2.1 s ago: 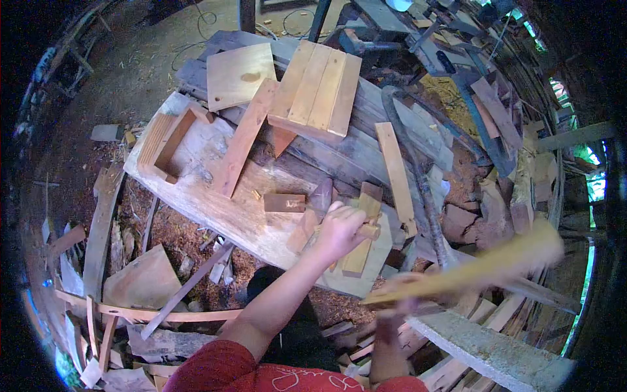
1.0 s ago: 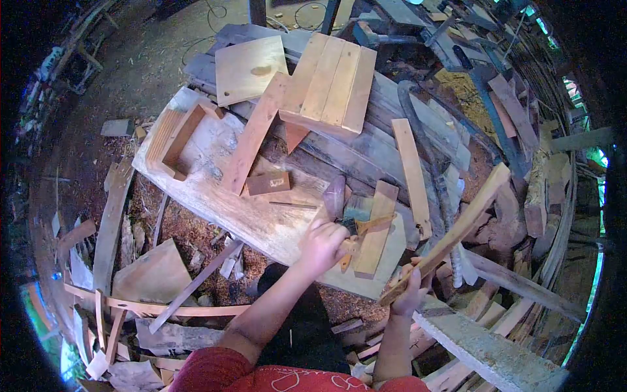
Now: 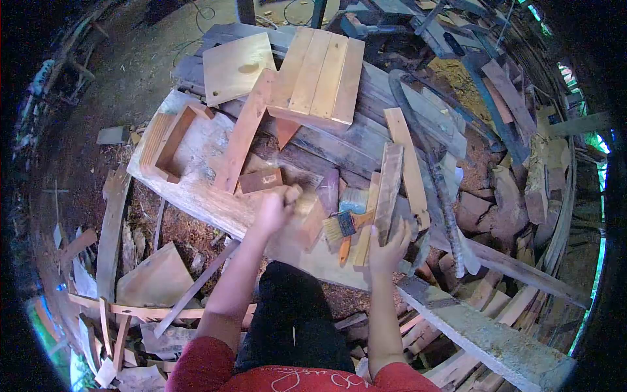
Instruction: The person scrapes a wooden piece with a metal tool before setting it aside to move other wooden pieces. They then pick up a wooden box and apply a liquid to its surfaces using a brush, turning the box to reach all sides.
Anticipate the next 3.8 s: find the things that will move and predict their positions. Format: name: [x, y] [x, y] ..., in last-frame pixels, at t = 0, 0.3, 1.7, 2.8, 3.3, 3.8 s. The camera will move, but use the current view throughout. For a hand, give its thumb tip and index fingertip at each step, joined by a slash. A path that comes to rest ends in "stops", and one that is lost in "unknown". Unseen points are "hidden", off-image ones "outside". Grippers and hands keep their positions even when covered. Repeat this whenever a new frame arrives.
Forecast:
short wooden-handled metal tool: [291, 195] [287, 189] [259, 178] [229, 205] [218, 186] [214, 177]
thin metal file: [296, 200] [306, 200] [296, 215] outside outside outside
left hand: [292, 202]/[292, 193] [302, 182]/[304, 178] [245, 154]/[257, 159] [262, 147]/[261, 149] [234, 115]/[240, 119] [212, 103]/[245, 104]
right hand: [374, 229]/[403, 220] [309, 217]/[313, 202] [326, 245]/[324, 233] [370, 336]/[361, 309] [368, 328]/[359, 300] [367, 327]/[357, 298]

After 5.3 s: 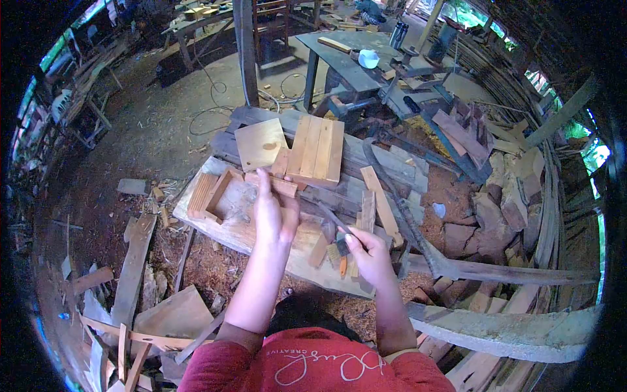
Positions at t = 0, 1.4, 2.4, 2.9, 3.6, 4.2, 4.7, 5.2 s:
short wooden-handled metal tool: [275, 185] [270, 176] [270, 173] [272, 164] [271, 164] [272, 164] [271, 167] [270, 170]
thin metal file: [336, 220] [361, 200] [359, 194] [374, 182] [359, 176] [357, 172] [354, 175] [348, 180]
left hand: [260, 170]/[275, 160] [246, 169]/[259, 159] [247, 166]/[260, 157] [249, 160]/[264, 150] stops
right hand: [348, 239]/[344, 229] [369, 219]/[360, 213] [367, 213]/[358, 207] [378, 200]/[363, 197] [361, 176]/[348, 173] [351, 178]/[339, 176] [349, 181]/[337, 180] [344, 184]/[332, 184]

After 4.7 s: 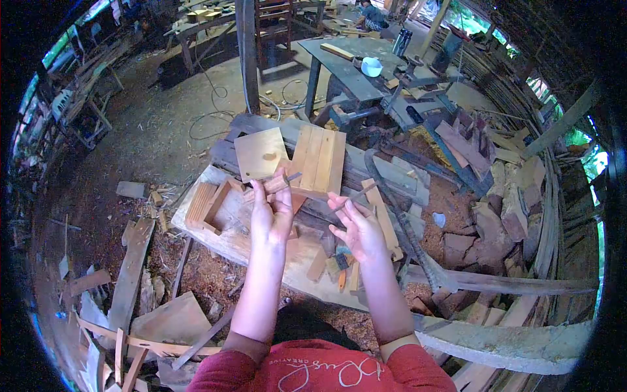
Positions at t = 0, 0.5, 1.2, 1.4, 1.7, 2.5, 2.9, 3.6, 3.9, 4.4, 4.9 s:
short wooden-handled metal tool: [270, 185] [270, 188] [263, 190] [260, 190] [260, 191] [256, 204] [264, 225] [228, 218] [234, 210] [241, 209] [235, 206]
thin metal file: [357, 196] [350, 200] [336, 202] [330, 205] [322, 206] [315, 206] [291, 229] [242, 230] [241, 228] stops
right hand: [351, 202]/[339, 201] [345, 205]/[334, 204] [325, 212]/[314, 212] [320, 213]/[310, 213] [318, 216]/[310, 217] [322, 219]/[313, 218] [298, 237]/[289, 237] [280, 263]/[278, 270] [293, 269]/[290, 276] [295, 271]/[292, 278] [304, 276]/[301, 281]

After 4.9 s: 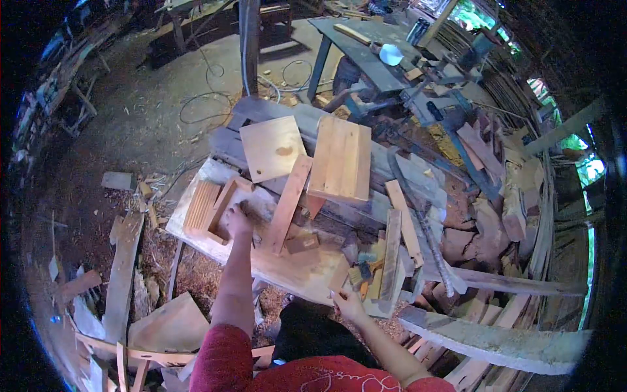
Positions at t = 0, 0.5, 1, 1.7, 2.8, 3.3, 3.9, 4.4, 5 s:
long weathered gray-brown plank: [391, 258] [391, 258] [391, 258] [391, 258] [391, 258] [393, 252] [366, 245] [349, 226] [367, 226]
short wooden-handled metal tool: [241, 207] [240, 209] [238, 220] stops
light wooden slat with notched end: [406, 222] [406, 222] [406, 222] [406, 222] [404, 219] [398, 218] [399, 216] [401, 212] [397, 209]
left hand: [244, 216]/[235, 206] [246, 226]/[239, 207] [253, 225]/[244, 204] [314, 250]/[308, 227] [322, 252]/[311, 234] [400, 257]/[384, 231] [376, 249]/[362, 225] [358, 240]/[352, 217] [394, 231]/[396, 204]
right hand: [333, 293]/[329, 298] [352, 294]/[349, 297] [369, 280]/[370, 280] [385, 272]/[399, 266] [414, 251]/[422, 247] [407, 250]/[420, 237] [409, 246]/[418, 236] [414, 244]/[423, 232] [422, 235]/[416, 235]

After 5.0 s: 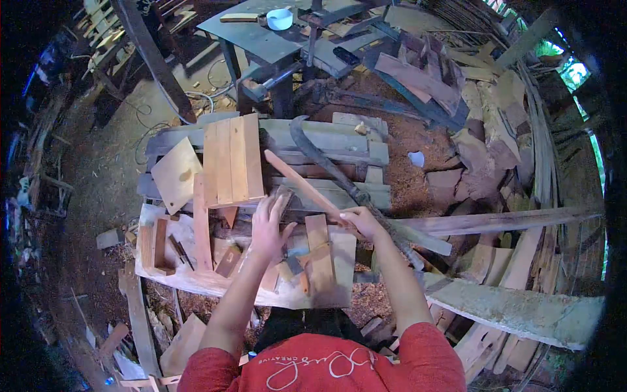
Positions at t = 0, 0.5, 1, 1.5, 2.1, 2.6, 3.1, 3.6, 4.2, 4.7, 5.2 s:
light wooden slat with notched end: [310, 190] [286, 238] [279, 258] [295, 233] [332, 206] [347, 199] [347, 200] [350, 199] [354, 198] [353, 197] [345, 202]
dark metal bow saw: [345, 183] [345, 183] [345, 183] [361, 196] [399, 212] [407, 209] [400, 200] [403, 201] [415, 195] [405, 203] [402, 204]
left hand: [292, 224]/[278, 196] [300, 245]/[292, 238] [297, 267]/[283, 255] [305, 239]/[293, 235] [341, 210]/[333, 206] [359, 201]/[353, 195] [366, 202]/[360, 196] [369, 201]/[362, 196] [364, 200]/[365, 195] [367, 199]/[363, 194] [360, 203]/[354, 194]
right hand: [341, 216]/[338, 215] [334, 254]/[333, 248] [336, 259]/[339, 248] [351, 198]/[364, 190] [395, 223]/[399, 224] [398, 230]/[401, 236] [391, 222]/[392, 228] [394, 220]/[395, 228] [400, 215]/[401, 225] [392, 219]/[394, 230] [389, 223]/[388, 230]

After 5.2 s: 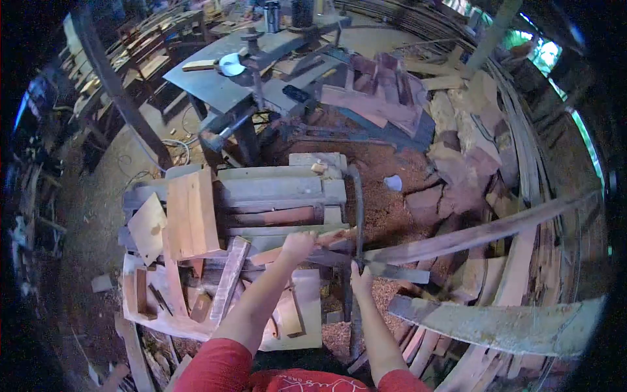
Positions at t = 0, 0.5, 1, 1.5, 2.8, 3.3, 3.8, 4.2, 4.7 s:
light wooden slat with notched end: [302, 246] [280, 255] stops
dark metal bow saw: [359, 243] [326, 241] [320, 245] [307, 255] [311, 250] stops
slatted wooden box: [192, 214] [192, 214] [192, 214] [192, 214] [189, 216] [178, 224] [208, 281] stops
paintbrush with brown wooden handle: [272, 301] [272, 301] [272, 301] [272, 301] [272, 324] [273, 312] [288, 256] [240, 293] [311, 252]
left hand: [316, 246]/[309, 238] [288, 257]/[277, 249] [270, 290]/[257, 277] [237, 325]/[228, 319] [192, 241]/[199, 245] [172, 246]/[177, 247] [173, 278]/[168, 277] [180, 273]/[171, 272] [180, 271]/[170, 267]
right hand: [352, 262]/[355, 268] [330, 259]/[344, 258] [327, 258]/[339, 256] [318, 267]/[333, 254] [275, 333]/[280, 320] [284, 322]/[288, 310] [301, 261]/[304, 258] [247, 282]/[246, 287] [303, 261]/[305, 260]

